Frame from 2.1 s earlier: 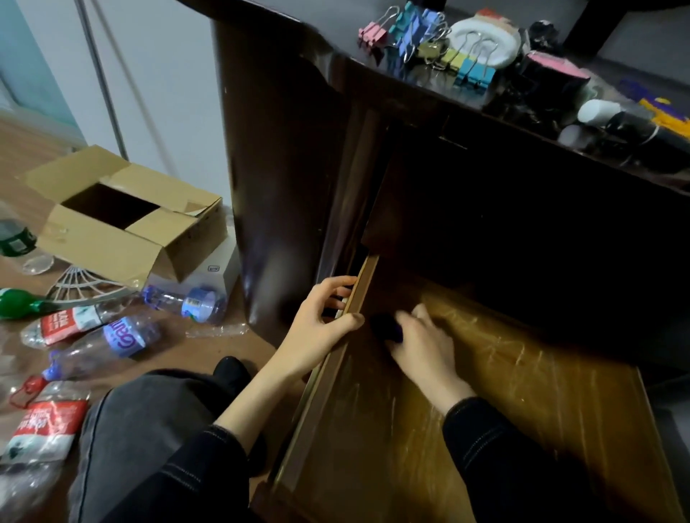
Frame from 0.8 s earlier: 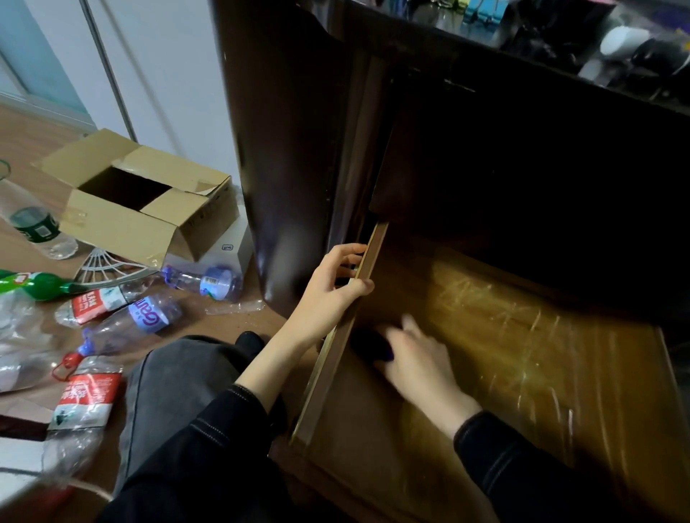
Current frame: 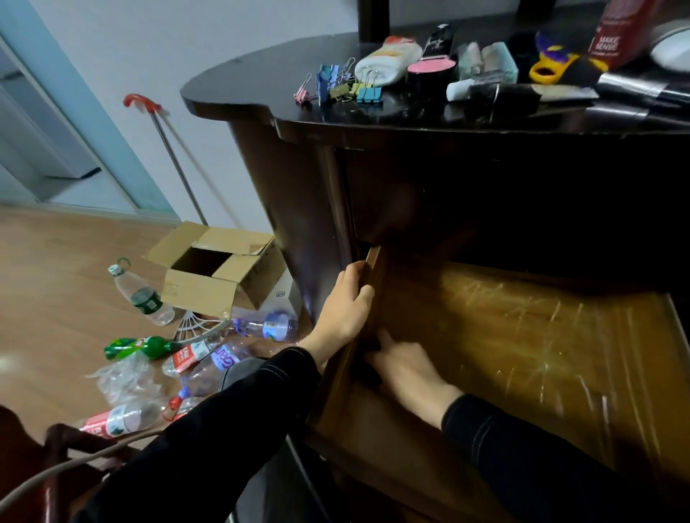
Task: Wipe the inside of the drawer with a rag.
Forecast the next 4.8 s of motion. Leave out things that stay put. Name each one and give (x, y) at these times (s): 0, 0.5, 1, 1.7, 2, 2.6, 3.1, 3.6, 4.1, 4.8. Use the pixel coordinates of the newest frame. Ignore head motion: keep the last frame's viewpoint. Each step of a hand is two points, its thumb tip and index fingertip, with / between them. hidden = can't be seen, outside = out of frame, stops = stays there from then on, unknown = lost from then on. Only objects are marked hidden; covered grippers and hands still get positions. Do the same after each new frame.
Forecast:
dark purple rag: (370, 370) (370, 376) (373, 366) (362, 405) (359, 432) (363, 410) (364, 440) (377, 380) (402, 349) (379, 439)
left hand: (366, 286)/(365, 265) (368, 284)/(364, 264) (367, 281)/(364, 279) stops
right hand: (373, 374)/(367, 360) (383, 373)/(365, 355) (385, 373)/(369, 337) (378, 408)/(349, 376) (379, 433)/(344, 408) (377, 407)/(355, 383) (382, 436)/(344, 412) (389, 381)/(369, 350) (414, 357)/(400, 328) (390, 433)/(361, 414)

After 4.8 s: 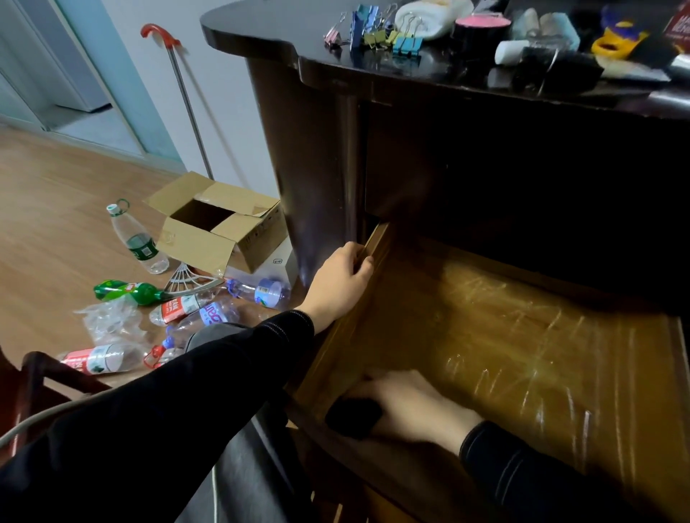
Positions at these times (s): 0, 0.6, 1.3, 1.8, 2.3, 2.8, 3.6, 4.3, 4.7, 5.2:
dark purple rag: (355, 416) (414, 285) (426, 298) (430, 295) (447, 276) (412, 344) (407, 397) (409, 356) (415, 346) (408, 381)
right hand: (367, 412)/(341, 389) (428, 295)/(424, 268) (446, 304)/(431, 278) (446, 306)/(436, 278) (457, 284)/(451, 259) (438, 355)/(420, 332) (434, 408)/(403, 371) (430, 368)/(410, 333) (424, 355)/(413, 327) (412, 380)/(405, 375)

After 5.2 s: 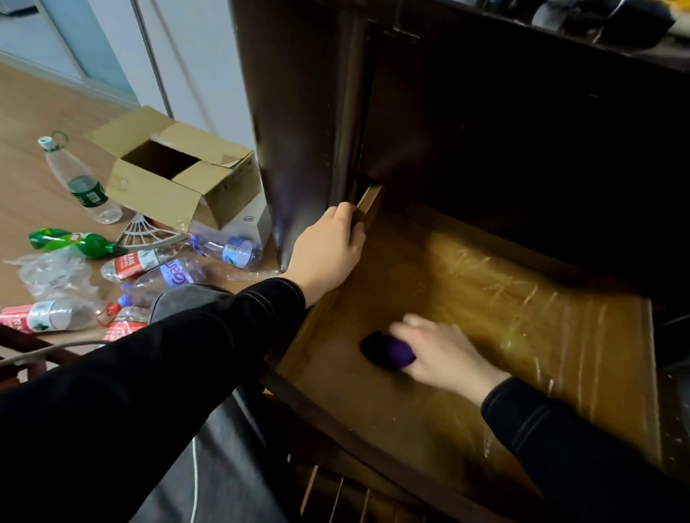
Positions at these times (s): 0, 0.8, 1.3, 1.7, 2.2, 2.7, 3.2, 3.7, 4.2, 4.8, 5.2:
dark purple rag: (390, 352) (393, 423) (385, 383) (382, 365) (443, 254) (392, 379) (448, 242) (415, 341) (447, 251) (425, 280) (431, 258)
right hand: (394, 351)/(388, 346) (417, 410)/(386, 403) (400, 384)/(384, 369) (403, 373)/(385, 351) (451, 268)/(447, 244) (422, 386)/(390, 359) (454, 255)/(456, 250) (433, 352)/(413, 319) (452, 267)/(457, 244) (435, 292)/(430, 260) (442, 270)/(439, 243)

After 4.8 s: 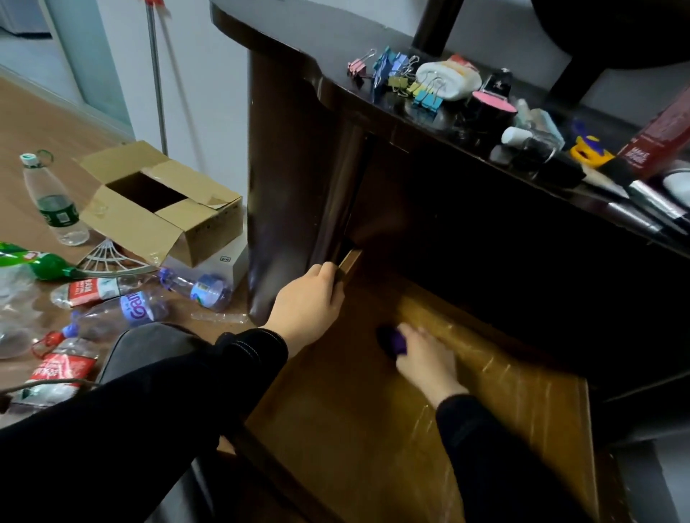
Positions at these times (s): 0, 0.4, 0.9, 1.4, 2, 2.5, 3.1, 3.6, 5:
dark purple rag: (394, 341) (401, 320) (432, 324) (398, 381) (425, 317) (391, 457) (420, 346) (404, 418) (409, 374)
right hand: (402, 354)/(399, 322) (410, 333)/(409, 306) (438, 336)/(440, 320) (410, 402)/(402, 370) (430, 332)/(432, 312) (407, 481)/(390, 440) (426, 362)/(429, 338) (419, 433)/(407, 409) (407, 389)/(417, 368)

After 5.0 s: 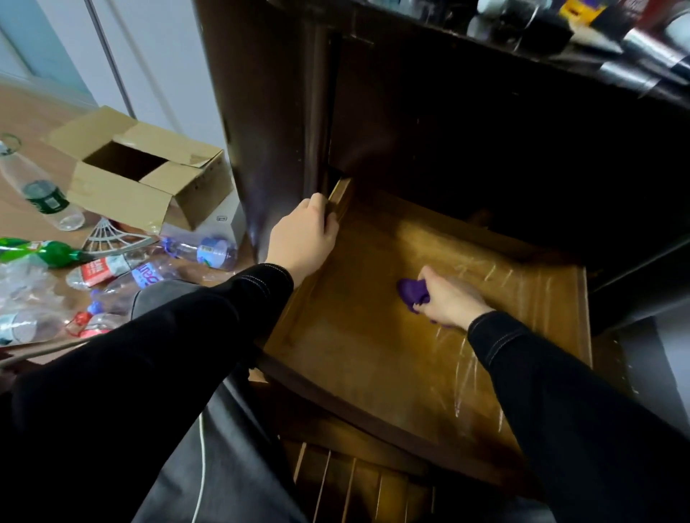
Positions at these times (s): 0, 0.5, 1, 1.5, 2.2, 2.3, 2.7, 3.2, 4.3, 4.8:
dark purple rag: (414, 292) (403, 344) (402, 302) (396, 312) (392, 353) (399, 363) (441, 287) (444, 280) (480, 256) (428, 302)
left hand: (333, 211)/(323, 213) (332, 212)/(324, 209) (333, 212)/(324, 209) (332, 212)/(324, 212) (345, 232)/(331, 205) (382, 248)/(375, 230) (393, 315)/(391, 265) (397, 320)/(396, 264) (394, 315)/(395, 264) (389, 311)/(395, 264)
right hand: (414, 306)/(421, 286) (411, 354)/(404, 341) (408, 314)/(401, 295) (405, 321)/(394, 304) (411, 363)/(396, 342) (420, 373)/(409, 357) (441, 297)/(442, 281) (452, 294)/(449, 272) (482, 256)/(491, 254) (443, 313)/(431, 292)

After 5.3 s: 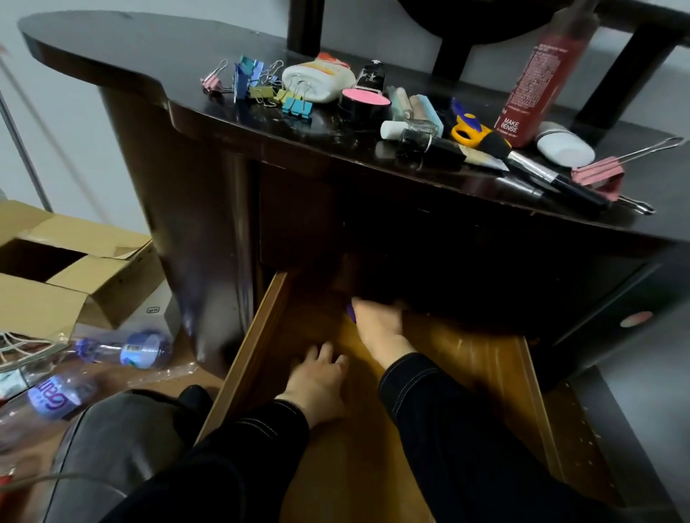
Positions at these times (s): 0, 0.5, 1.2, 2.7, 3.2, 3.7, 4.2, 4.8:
dark purple rag: (351, 312) (405, 380) (400, 416) (395, 334) (402, 461) (416, 372) (415, 477) (418, 515)
left hand: (348, 408)/(343, 355) (344, 409)/(344, 351) (368, 400)/(372, 373) (412, 339)/(416, 322) (398, 467)/(420, 446) (412, 377)/(422, 359) (410, 481)/(433, 467) (411, 521)/(437, 505)
right hand: (368, 316)/(362, 307) (430, 399)/(416, 368) (418, 438)/(404, 395) (497, 394)/(494, 376) (499, 395)/(495, 387) (504, 393)/(499, 393) stops

